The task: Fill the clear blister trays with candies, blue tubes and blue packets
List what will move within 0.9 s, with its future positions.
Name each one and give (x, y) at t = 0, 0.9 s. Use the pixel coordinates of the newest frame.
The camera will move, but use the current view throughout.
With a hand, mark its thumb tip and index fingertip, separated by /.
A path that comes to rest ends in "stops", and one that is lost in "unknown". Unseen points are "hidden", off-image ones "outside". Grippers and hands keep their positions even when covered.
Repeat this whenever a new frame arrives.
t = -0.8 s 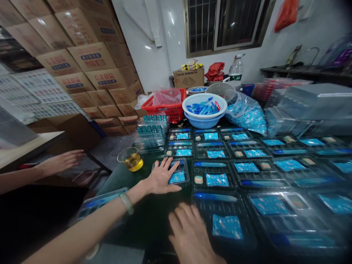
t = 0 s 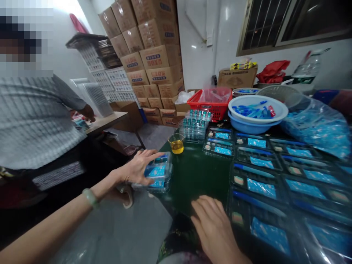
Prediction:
left hand: (153, 181)/(166, 153) (160, 188)/(169, 162)
right hand: (198, 214)/(191, 204) (175, 172)/(174, 171)

